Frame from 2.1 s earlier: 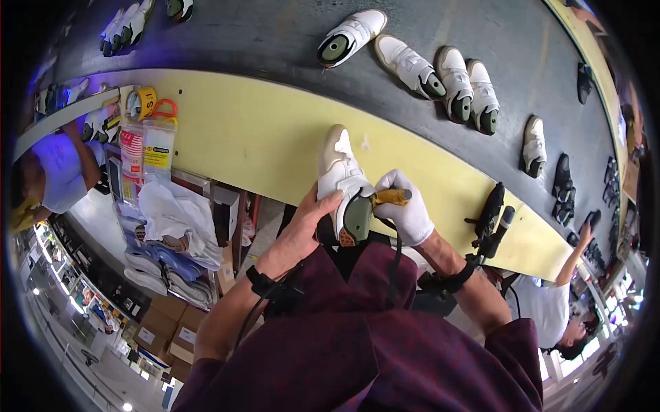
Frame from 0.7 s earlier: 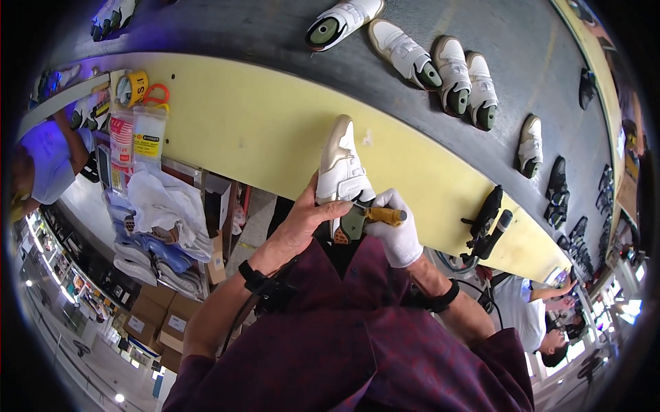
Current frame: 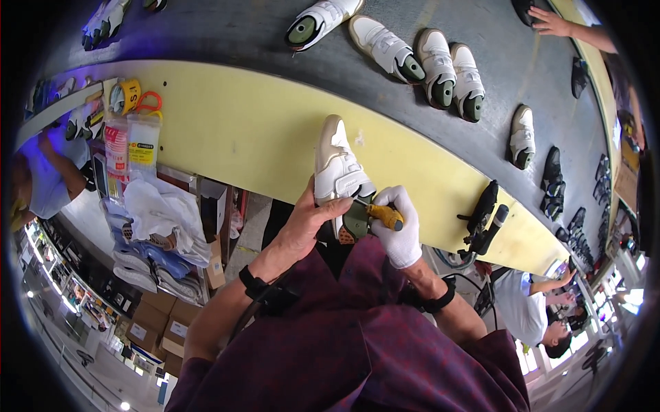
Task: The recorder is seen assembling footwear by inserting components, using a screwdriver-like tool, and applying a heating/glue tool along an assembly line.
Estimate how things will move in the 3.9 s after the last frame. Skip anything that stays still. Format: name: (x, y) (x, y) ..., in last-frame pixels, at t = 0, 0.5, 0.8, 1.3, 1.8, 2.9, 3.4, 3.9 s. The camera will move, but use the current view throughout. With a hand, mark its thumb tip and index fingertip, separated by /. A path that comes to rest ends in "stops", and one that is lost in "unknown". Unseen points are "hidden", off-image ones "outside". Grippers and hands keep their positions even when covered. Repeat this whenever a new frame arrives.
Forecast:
yellow-handled metal-tipped tool: (386, 215) (391, 204) (390, 205) (391, 207) (399, 210) (391, 188) (413, 210) (412, 207)
left hand: (349, 200)/(339, 169) (336, 194)/(349, 175) (343, 187)/(353, 173) (336, 169)/(352, 168) (338, 166)/(353, 165) (343, 179)/(356, 173) (322, 159)/(344, 160) (323, 151)/(350, 159)
right hand: (376, 222)/(382, 206) (385, 214)/(387, 198) (380, 214)/(386, 199) (381, 216)/(386, 200) (393, 216)/(394, 200) (377, 208)/(380, 184) (399, 216)/(412, 201) (412, 205)/(417, 189)

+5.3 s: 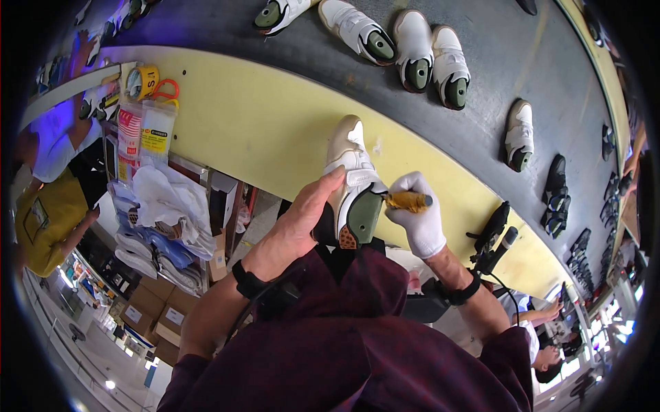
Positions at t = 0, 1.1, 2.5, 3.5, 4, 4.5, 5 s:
white sneaker with green last: (352, 182) (341, 181) (343, 187) (350, 188) (325, 164) (276, 145) (271, 147)
yellow-handled metal-tipped tool: (408, 201) (390, 210) (392, 211) (398, 213) (406, 205) (315, 101) (249, 106)
left hand: (337, 166)/(359, 172) (330, 174)/(347, 169) (328, 172)/(347, 176) (342, 207)/(350, 174) (307, 191)/(316, 165) (261, 159)/(285, 169) (250, 168)/(241, 125)
right hand: (388, 211)/(397, 195) (365, 222)/(379, 200) (374, 219)/(367, 207) (381, 220)/(372, 209) (391, 207)/(390, 196) (313, 109)/(313, 91) (282, 156)/(264, 138)

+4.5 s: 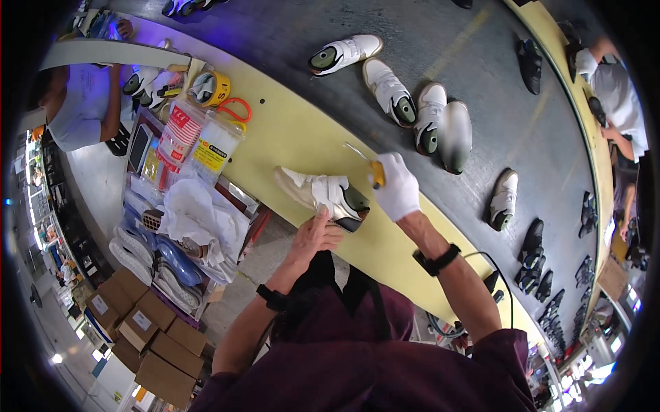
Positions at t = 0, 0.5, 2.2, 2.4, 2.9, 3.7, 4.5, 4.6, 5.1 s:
white sneaker with green last: (325, 195) (330, 199) (395, 231) (395, 231) (395, 231) (395, 231) (395, 230) (396, 229) (398, 226)
yellow-handled metal-tipped tool: (377, 172) (327, 162) stops
black handheld heating iron: (492, 285) (492, 285) (492, 285) (492, 285) (492, 285) (485, 288) (427, 248) (427, 245) (441, 245)
white sneaker with green last: (344, 54) (344, 54) (308, 38) (332, 51) (434, 102) (515, 178) stops
white sneaker with green last: (390, 92) (390, 92) (390, 92) (390, 92) (450, 127) (521, 194) stops
white sneaker with green last: (430, 118) (430, 118) (430, 118) (430, 118) (462, 146) (528, 210) stops
white sneaker with green last: (456, 136) (456, 136) (456, 136) (456, 136) (485, 167) (533, 225) stops
white sneaker with green last: (503, 199) (503, 199) (503, 199) (503, 199) (511, 203) (534, 243) stops
left hand: (320, 208)/(329, 217) (308, 213)/(314, 175) (308, 67)/(298, 34) (329, 74)/(311, 70) (430, 134)/(408, 109) (365, 203)/(390, 173) (371, 216)/(379, 211) (370, 214)/(379, 209) (383, 197)/(368, 202)
right hand: (373, 177)/(378, 164) (345, 212)/(335, 194) (413, 305)/(413, 304) (399, 308)/(398, 305) (422, 307)/(421, 305) (475, 289)/(483, 289) (411, 249)/(424, 252) (412, 246)/(424, 249) (426, 249)/(434, 248)

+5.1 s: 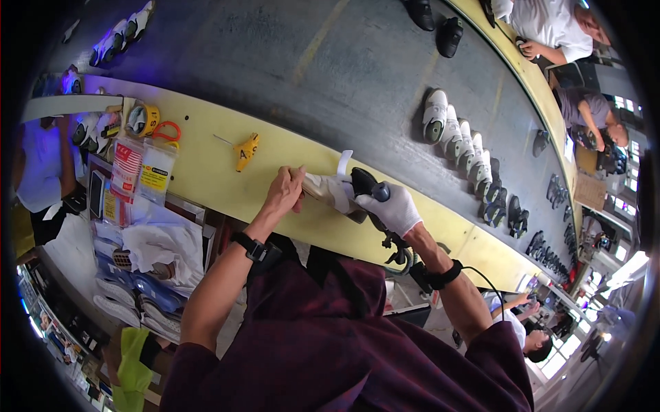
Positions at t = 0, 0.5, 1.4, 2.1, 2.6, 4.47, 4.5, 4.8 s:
black handheld heating iron: (372, 192) (356, 194) (363, 200) (375, 185) (352, 191) (362, 203) stops
left hand: (305, 168)/(298, 178) (300, 192)/(300, 172) (307, 195)/(296, 170) (304, 177)/(296, 178) (302, 188)/(299, 170) (300, 169)/(295, 174) stops
right hand: (358, 200)/(370, 199) (344, 199)/(358, 200) (348, 212)/(364, 208) (360, 194)/(374, 191) (343, 200)/(355, 202) (351, 218)/(365, 214) stops

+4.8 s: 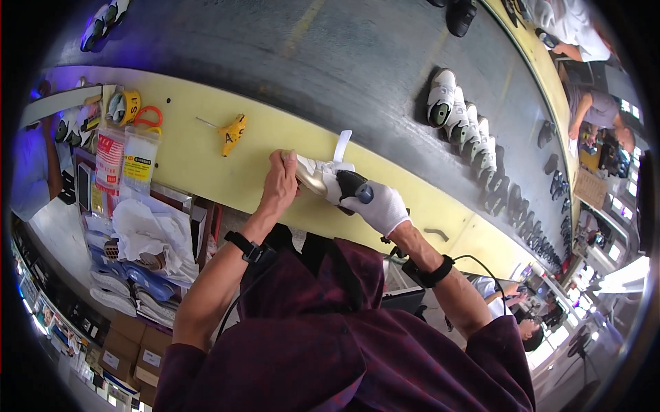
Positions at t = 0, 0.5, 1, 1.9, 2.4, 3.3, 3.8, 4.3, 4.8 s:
white sneaker with green last: (324, 180) (324, 180) (324, 181) (320, 180) (316, 181) (346, 186) (339, 185) stops
black handheld heating iron: (357, 190) (358, 190) (358, 187) (359, 173) (446, 227) (453, 225) stops
left hand: (290, 152)/(285, 155) (291, 153)/(286, 153) (291, 152)/(285, 151) (281, 151)/(279, 152) (273, 148)/(276, 155) (329, 179)/(322, 146) (333, 189)/(327, 165) (329, 185)/(324, 161) (332, 180)/(323, 164)
right hand: (345, 204)/(359, 202) (345, 203)/(361, 202) (347, 199)/(363, 197) (345, 183)/(360, 183) (442, 222)/(443, 226) (358, 209)/(379, 191) (332, 200)/(360, 182) (331, 188)/(354, 181) (339, 178)/(351, 181)

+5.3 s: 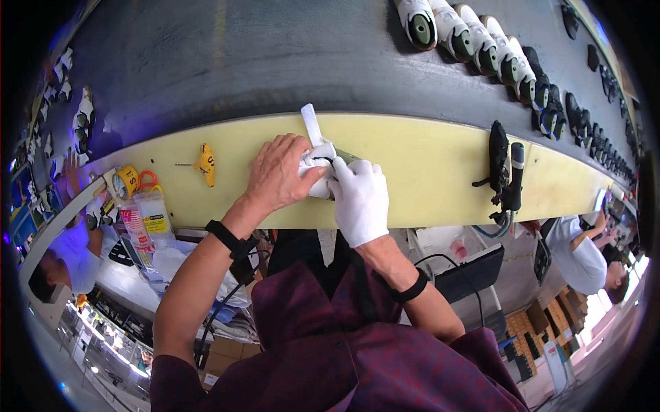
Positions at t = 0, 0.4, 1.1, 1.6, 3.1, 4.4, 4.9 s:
white sneaker with green last: (321, 171) (321, 172) (334, 149) (301, 171) (298, 167) stops
piece of white tissue paper: hidden hidden hidden hidden (178, 244) (183, 271) (206, 249)
left hand: (319, 170)/(305, 153) (314, 165)/(306, 150) (220, 234)/(213, 231) (180, 276)/(180, 276) (198, 268)/(172, 267) (206, 257)/(201, 255) (208, 261)/(214, 253)
right hand: (335, 183)/(336, 164) (331, 172)/(341, 169) (357, 149)/(362, 145) (294, 177)/(294, 174) (188, 255)/(182, 250) (181, 271)/(181, 266) (212, 254)/(210, 247)

